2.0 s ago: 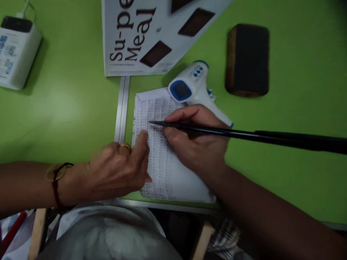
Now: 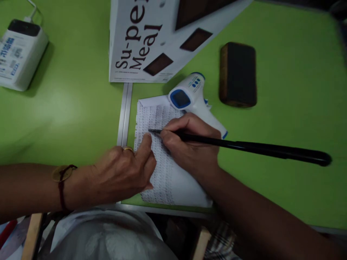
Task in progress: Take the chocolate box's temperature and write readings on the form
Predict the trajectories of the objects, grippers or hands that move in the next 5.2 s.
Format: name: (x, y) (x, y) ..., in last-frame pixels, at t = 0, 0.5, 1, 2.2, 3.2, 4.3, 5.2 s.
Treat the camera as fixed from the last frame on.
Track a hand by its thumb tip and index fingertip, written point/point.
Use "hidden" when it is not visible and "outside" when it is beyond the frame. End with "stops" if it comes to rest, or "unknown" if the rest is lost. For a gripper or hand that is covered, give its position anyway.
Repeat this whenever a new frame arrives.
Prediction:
black pen: (233, 144) (235, 144) (236, 143) (240, 143) (218, 154) (177, 166) (177, 166)
white NutriMotion chocolate box: (164, 36) (164, 36) (164, 36) (164, 36) (164, 36) hidden (176, 40)
white and blue infrared thermometer: (194, 98) (194, 98) (194, 98) (194, 98) (194, 98) (208, 88) (251, 114)
left hand: (149, 181)/(141, 156) (150, 180)/(142, 155) (148, 181)/(140, 157) (148, 180)/(141, 156) (148, 182)/(152, 148) unknown
right hand: (163, 132)/(169, 138) (164, 131)/(170, 138) (166, 130)/(171, 138) (168, 130)/(173, 136) (165, 129)/(160, 125) (186, 104)/(204, 86) (215, 136)/(183, 128)

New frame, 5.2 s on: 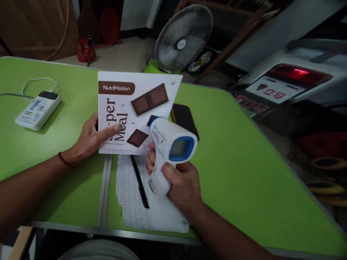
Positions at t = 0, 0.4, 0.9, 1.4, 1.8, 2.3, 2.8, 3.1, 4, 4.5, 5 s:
black pen: (139, 181) (139, 181) (139, 181) (139, 181) (139, 181) (139, 181) (139, 181) (139, 181) (156, 172) (173, 170) (173, 163)
white NutriMotion chocolate box: (136, 112) (139, 112) (139, 110) (139, 113) (140, 112) (142, 112) (142, 98) (131, 94) (140, 99) stops
white and blue infrared thermometer: (168, 150) (167, 151) (167, 149) (167, 151) (167, 151) (169, 152) (164, 146) (160, 143) (157, 141) stops
left hand: (124, 126)/(119, 116) (126, 128)/(120, 116) (126, 129)/(121, 119) (128, 129)/(123, 117) (129, 133)/(123, 118) (124, 134)/(120, 116) (122, 130)/(110, 101) (119, 125)/(105, 96) (126, 142)/(125, 137) (129, 168)/(129, 151) (130, 170)/(128, 151)
right hand: (159, 162)/(149, 158) (155, 163)/(147, 159) (154, 163)/(148, 163) (157, 163)/(149, 166) (155, 164)/(149, 163) (159, 165)/(152, 169) (147, 160)/(151, 154) (148, 148)/(158, 148) (147, 161)/(148, 148) (145, 160)/(140, 157) (143, 155)/(144, 160)

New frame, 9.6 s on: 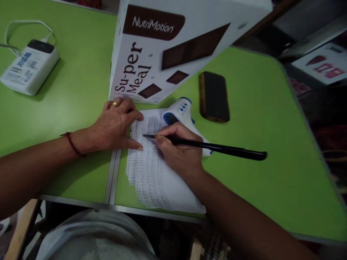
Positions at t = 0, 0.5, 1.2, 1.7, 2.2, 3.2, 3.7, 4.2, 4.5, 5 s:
black pen: (204, 145) (206, 146) (207, 145) (204, 145) (205, 147) (206, 147) (210, 145) (210, 146) (214, 149) (205, 148)

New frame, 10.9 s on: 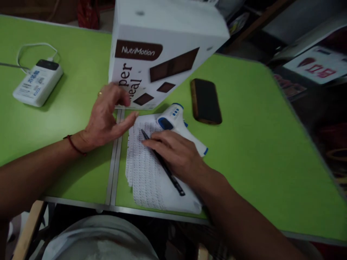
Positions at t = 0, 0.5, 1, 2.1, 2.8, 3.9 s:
black pen: (163, 163) (178, 185) stops
white NutriMotion chocolate box: (158, 55) (153, 59) (167, 83) (163, 92) (165, 94) (165, 95)
white and blue infrared thermometer: (176, 122) (172, 121) (261, 124) (195, 127) (197, 129) (197, 130)
left hand: (141, 119)/(128, 107) (127, 102)/(118, 70) (138, 110)/(125, 95) (140, 124)/(127, 100) (142, 129)/(134, 101) (141, 130)/(132, 101)
right hand: (152, 145)/(142, 144) (167, 131)/(175, 123) (221, 149)/(194, 145) (176, 148)/(160, 146) (179, 151)/(163, 148) (178, 153)/(161, 150)

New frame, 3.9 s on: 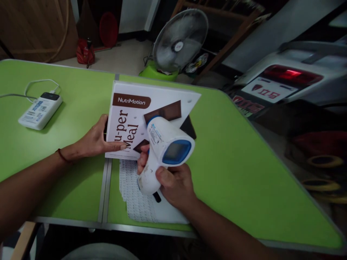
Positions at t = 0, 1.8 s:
white and blue infrared thermometer: (163, 149) (161, 137)
right hand: (152, 168)/(143, 165) (142, 156)/(144, 149)

